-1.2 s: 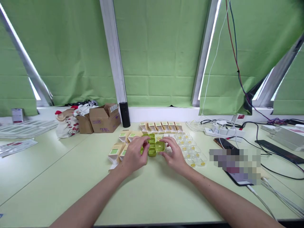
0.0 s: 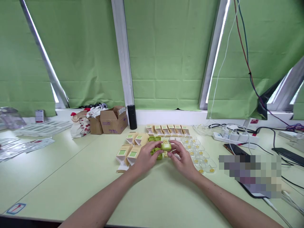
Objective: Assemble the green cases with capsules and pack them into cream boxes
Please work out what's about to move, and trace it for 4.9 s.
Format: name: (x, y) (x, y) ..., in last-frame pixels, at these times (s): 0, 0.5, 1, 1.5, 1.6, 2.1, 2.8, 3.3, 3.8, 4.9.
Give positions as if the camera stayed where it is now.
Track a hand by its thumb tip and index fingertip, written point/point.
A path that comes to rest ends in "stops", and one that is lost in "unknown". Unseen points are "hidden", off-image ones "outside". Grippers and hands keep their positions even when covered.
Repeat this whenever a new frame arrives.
green plastic case: (166, 146) (165, 147) (166, 147) (167, 148) (167, 148) (165, 150) (156, 140) (156, 140) (157, 142) (159, 144)
small yellow clip: hidden hidden hidden hidden hidden hidden (166, 156) (166, 156) (168, 154) (171, 143)
left hand: (161, 150)/(163, 143) (163, 147)/(163, 145) (164, 147)/(165, 152) (159, 150)/(164, 141) (160, 151)/(166, 142) (160, 153)/(169, 147) (159, 144)/(154, 135) (159, 145)/(154, 136) (161, 146)/(155, 138) (162, 149)/(159, 139)
right hand: (169, 153)/(169, 142) (168, 153)/(167, 142) (168, 152)/(167, 142) (168, 153)/(171, 145) (168, 153)/(171, 145) (167, 152)/(168, 145) (172, 159)/(170, 162) (173, 160)/(170, 162) (172, 152)/(167, 157) (173, 139)/(173, 144)

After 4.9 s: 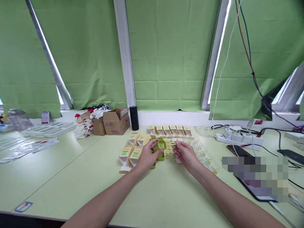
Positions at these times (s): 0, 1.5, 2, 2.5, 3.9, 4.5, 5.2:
green plastic case: (161, 145) (162, 149) (162, 150) (162, 151) (168, 149) stops
small yellow clip: (173, 144) (168, 147) (167, 149) (167, 150) (164, 149) stops
left hand: (164, 150)/(161, 140) (166, 155)/(166, 143) (167, 157)/(168, 145) (168, 157)/(168, 146) (164, 150)/(164, 151) stops
right hand: (175, 140)/(176, 146) (171, 149)/(168, 148) (170, 149)/(168, 150) (170, 150)/(167, 152) (170, 153)/(168, 144) stops

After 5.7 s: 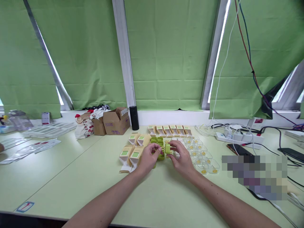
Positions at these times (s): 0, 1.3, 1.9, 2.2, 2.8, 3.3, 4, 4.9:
small yellow clip: (162, 148) (166, 143) (165, 143) (165, 144) (164, 145) (163, 146) (166, 149) hidden
left hand: (164, 148)/(161, 151) (164, 153)/(165, 142) (164, 153)/(165, 144) (163, 153)/(165, 143) (163, 153)/(165, 143) (164, 153)/(164, 141) (161, 148)/(162, 144) (163, 154)/(165, 140)
right hand: (170, 153)/(168, 145) (170, 153)/(165, 150) (170, 153)/(163, 149) (170, 153)/(163, 150) (171, 153)/(163, 150) (170, 152)/(164, 146) (170, 151)/(168, 141) (168, 153)/(169, 143)

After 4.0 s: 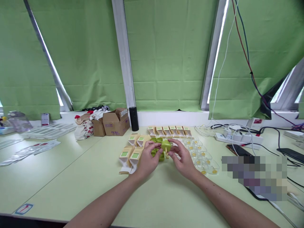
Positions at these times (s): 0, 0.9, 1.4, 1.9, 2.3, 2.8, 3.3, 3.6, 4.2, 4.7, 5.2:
green plastic case: (166, 146) (164, 148) (159, 148) (159, 145) (158, 144) (159, 145) (158, 146) (159, 146) (160, 146) (161, 149) (162, 150)
white capsule: hidden hidden (179, 159) (178, 159) (175, 154) (169, 143) (172, 144) (172, 146) (169, 145) (168, 148) (169, 149)
left hand: (161, 148)/(162, 145) (163, 154)/(165, 141) (162, 154)/(161, 143) (161, 151)/(155, 141) (161, 151)/(155, 140) (161, 150)/(156, 140) (162, 151)/(157, 141) (161, 152)/(157, 141) (160, 152)/(159, 142) (162, 155)/(163, 144) (165, 156)/(164, 145)
right hand: (169, 151)/(168, 142) (168, 154)/(169, 144) (177, 145)/(174, 143) (180, 161)/(178, 157) (176, 156)/(175, 153) (170, 142)/(170, 144) (171, 147)/(172, 141) (170, 149)/(171, 143) (170, 148)/(170, 143) (168, 149)/(167, 148) (168, 148)/(167, 150)

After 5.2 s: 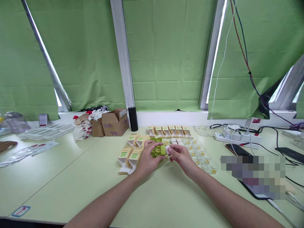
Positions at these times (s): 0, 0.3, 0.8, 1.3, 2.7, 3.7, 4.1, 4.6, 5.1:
left hand: (165, 156)/(163, 146) (165, 157)/(163, 146) (165, 154)/(164, 144) (163, 149)/(164, 142) (164, 148)/(167, 143) (166, 150)/(164, 142) (167, 151)/(164, 142) stops
right hand: (167, 148)/(166, 151) (167, 148)/(166, 152) (166, 148)/(166, 152) (166, 155)/(164, 142) (168, 154)/(164, 146) stops

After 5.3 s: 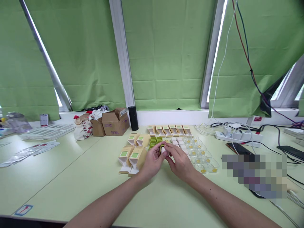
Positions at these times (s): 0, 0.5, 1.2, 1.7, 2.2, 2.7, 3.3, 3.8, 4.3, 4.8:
green plastic case: (162, 148) (163, 148) (166, 145) (165, 148) (164, 147) (159, 144) (158, 143) (159, 144) (158, 143) (154, 140)
white capsule: (164, 150) (165, 150) (169, 143) (167, 143) (165, 144) (163, 145) (161, 145) (161, 145) (160, 144) (157, 141)
clear plastic case with yellow sticker: (202, 168) (202, 168) (202, 168) (202, 168) (202, 168) (200, 168) (199, 167) (197, 168) (173, 171) (169, 147)
left hand: (169, 151)/(168, 142) (169, 151)/(167, 141) (163, 147)/(161, 140) (160, 151)/(169, 143) (162, 152)/(165, 141) (162, 143)/(160, 143) (160, 142)/(159, 143) (160, 142)/(159, 143) (159, 141)/(158, 142) (155, 138)/(156, 141)
right hand: (168, 154)/(162, 146) (167, 154)/(164, 143) (168, 148)/(170, 140) (169, 144)/(167, 144) (171, 144)/(168, 150) (169, 147)/(168, 148) (204, 168)/(201, 167) (202, 170)/(201, 174) (179, 177)/(170, 159) (172, 144)/(169, 141)

